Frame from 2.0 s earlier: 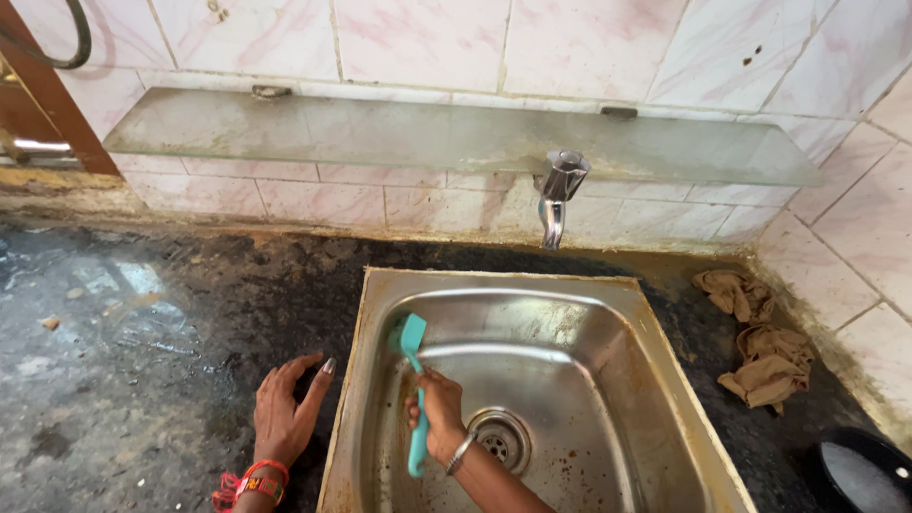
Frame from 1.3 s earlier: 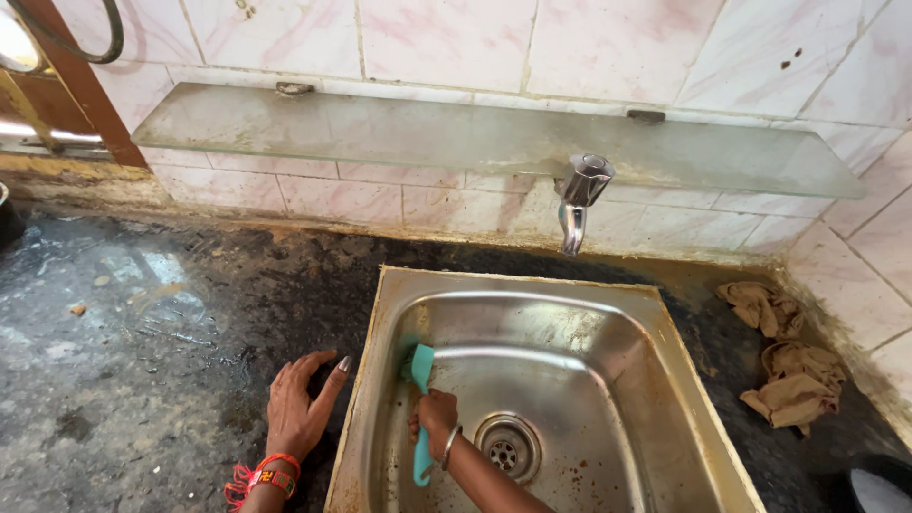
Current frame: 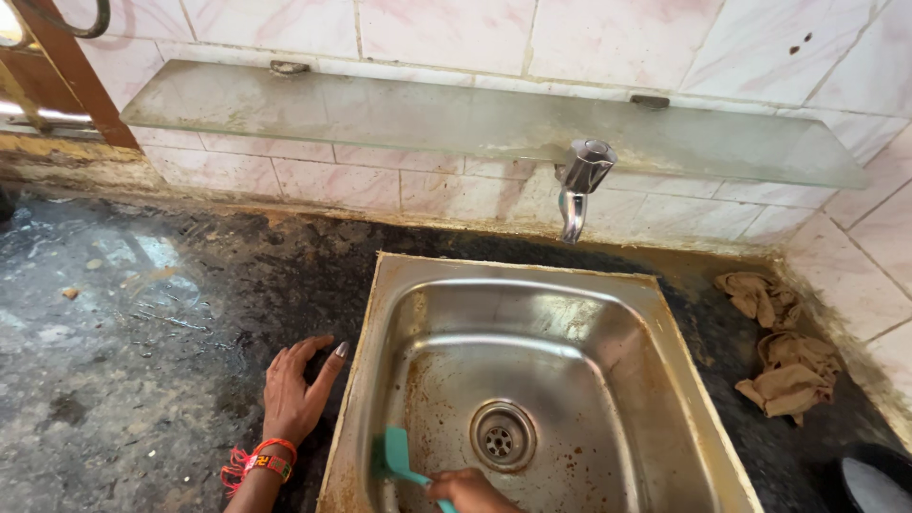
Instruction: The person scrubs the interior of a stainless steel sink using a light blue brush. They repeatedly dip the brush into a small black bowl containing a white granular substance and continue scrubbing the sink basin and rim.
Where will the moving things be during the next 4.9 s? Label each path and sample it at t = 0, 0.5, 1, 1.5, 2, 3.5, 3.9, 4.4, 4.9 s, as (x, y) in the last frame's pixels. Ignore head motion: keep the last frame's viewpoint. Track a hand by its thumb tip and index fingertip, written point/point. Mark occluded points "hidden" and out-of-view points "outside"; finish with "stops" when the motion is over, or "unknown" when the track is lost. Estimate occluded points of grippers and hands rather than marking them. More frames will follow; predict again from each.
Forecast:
light blue scrub brush: (429, 484) (439, 501) (507, 499) (476, 485) (457, 390) (626, 482) (544, 464) (564, 481) (683, 468)
right hand: (430, 487)/(422, 485) (447, 510)/(440, 511) (503, 504)/(486, 501) (483, 497)/(464, 481) (460, 404)/(452, 386) (629, 473)/(615, 487) (557, 454)/(567, 463) (561, 464)/(583, 472) (680, 462)/(688, 471)

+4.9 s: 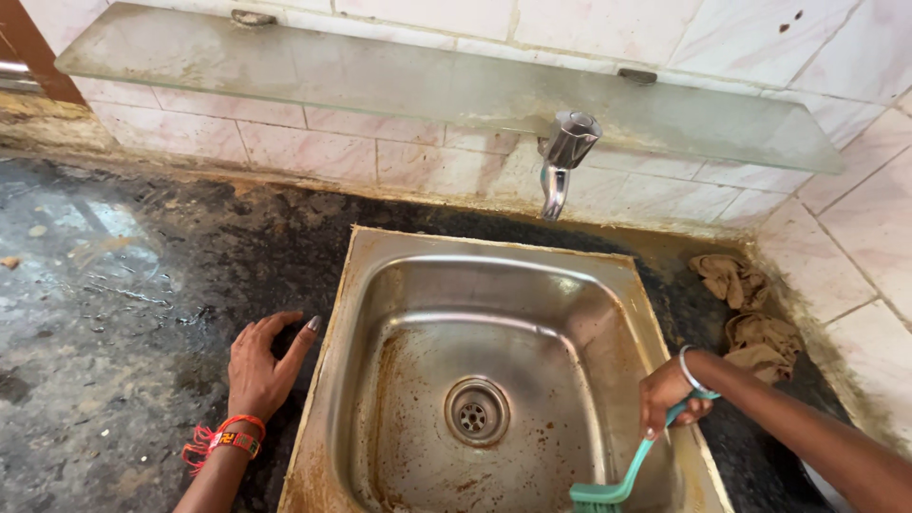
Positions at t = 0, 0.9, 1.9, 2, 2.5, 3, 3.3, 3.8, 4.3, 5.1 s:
light blue scrub brush: (647, 442) (629, 436) (568, 436) (548, 434) (493, 437) (515, 473) (555, 492) (570, 477) (608, 490) (554, 503)
left hand: (310, 329)/(298, 319) (310, 330)/(297, 321) (315, 327)/(306, 318) (388, 363)/(385, 354) (497, 434)/(506, 423) (514, 477)/(514, 481) (564, 493)/(557, 490) (578, 478)/(566, 486) (612, 490)/(596, 498) (562, 500)/(552, 492)
right hand: (645, 436)/(651, 445) (626, 443)/(643, 435) (576, 445)/(561, 410) (552, 443)/(551, 395) (512, 482)/(537, 408) (728, 511)/(727, 477) (723, 495)/(725, 464) (720, 483)/(717, 461) (719, 482)/(717, 464) (733, 483)/(719, 466)

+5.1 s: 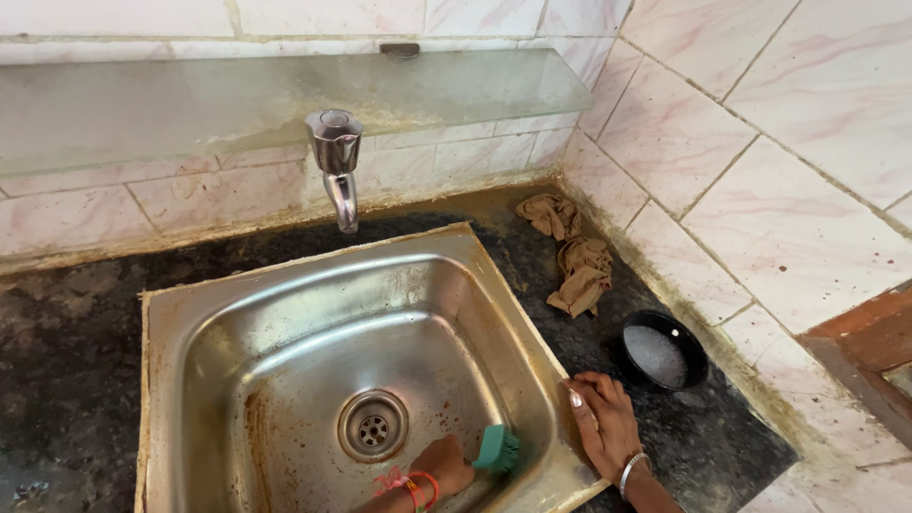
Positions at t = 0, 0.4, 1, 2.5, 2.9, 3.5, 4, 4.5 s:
light blue scrub brush: (459, 473) (431, 480) hidden (401, 354) (437, 468) (466, 400) (480, 398) (498, 417)
left hand: (465, 467)/(454, 464) (438, 485)/(430, 480) unknown

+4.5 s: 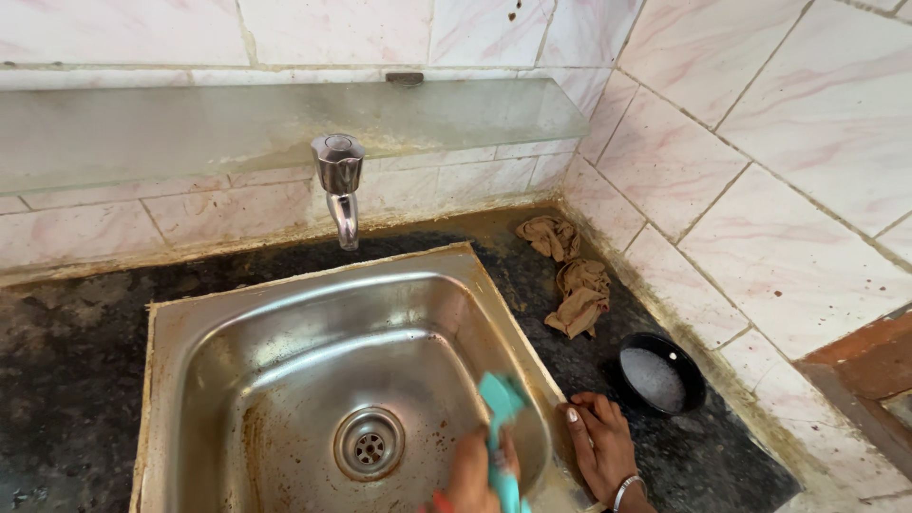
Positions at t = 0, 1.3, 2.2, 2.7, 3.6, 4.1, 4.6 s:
light blue scrub brush: (494, 439) (474, 367) (479, 376) (485, 364) (462, 363) (419, 349) (341, 357)
left hand: (487, 425)/(497, 428) (473, 361)/(475, 362) (481, 353)/(478, 356) (484, 344)/(474, 343) (467, 346)/(468, 346) (421, 358)/(419, 341) (353, 361)/(358, 352)

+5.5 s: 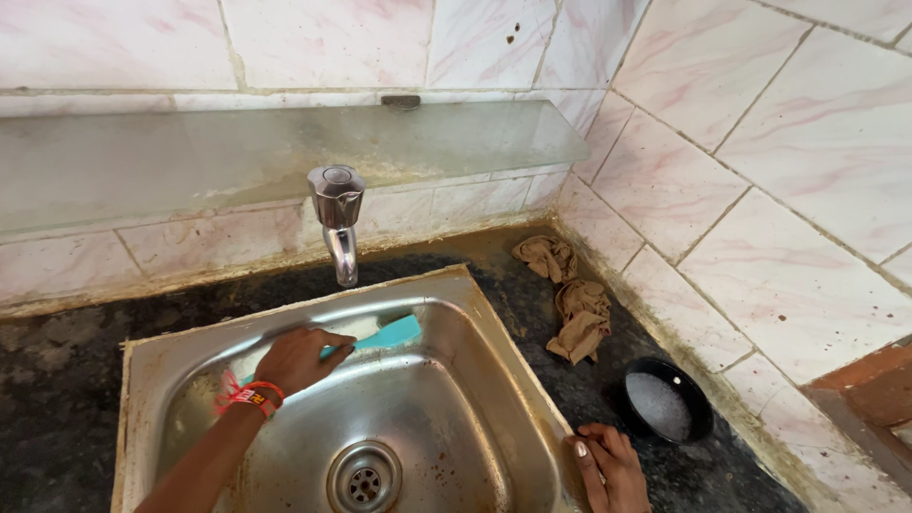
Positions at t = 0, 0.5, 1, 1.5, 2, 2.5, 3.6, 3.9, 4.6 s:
light blue scrub brush: (343, 346) (362, 332) (341, 353) (366, 347) (362, 356) (369, 366) (393, 401) (369, 384) (363, 433)
left hand: (348, 351)/(353, 345) (369, 337)/(372, 332) (351, 358)/(353, 351) (379, 349)/(378, 347) (376, 354)/(372, 357) (377, 363)/(372, 365) (401, 408)/(398, 409) (376, 385)/(366, 392) (359, 434)/(369, 421)
right hand: (584, 443)/(572, 439) (580, 446)/(570, 439) (580, 446)/(571, 439) (580, 445)/(570, 440) (580, 446)/(569, 439) (584, 446)/(572, 440) (584, 447)/(574, 439) (585, 446)/(575, 436) (409, 490)/(401, 464)

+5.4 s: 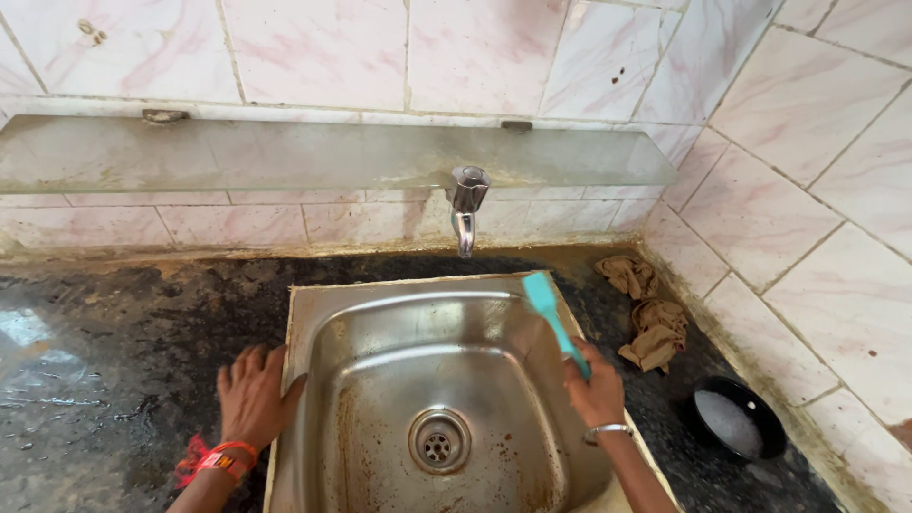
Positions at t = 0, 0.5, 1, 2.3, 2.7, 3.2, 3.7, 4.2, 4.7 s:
light blue scrub brush: (571, 353) (439, 349) (506, 351) (422, 339) (495, 343) (503, 346) (400, 329) (368, 411) (367, 383)
left hand: (308, 376)/(286, 341) (296, 385)/(268, 353) (294, 384)/(271, 354) (293, 382)/(271, 355) (294, 382)/(272, 354) (291, 383)/(271, 355) (281, 381)/(266, 351) (259, 382)/(244, 341) (257, 384)/(247, 343)
right hand: (565, 361)/(567, 339) (446, 359)/(448, 340) (504, 351)/(508, 334) (426, 345)/(423, 327) (488, 344)/(492, 327) (498, 349)/(502, 334) (396, 329)/(395, 313) (368, 420)/(361, 401) (369, 397)/(362, 376)

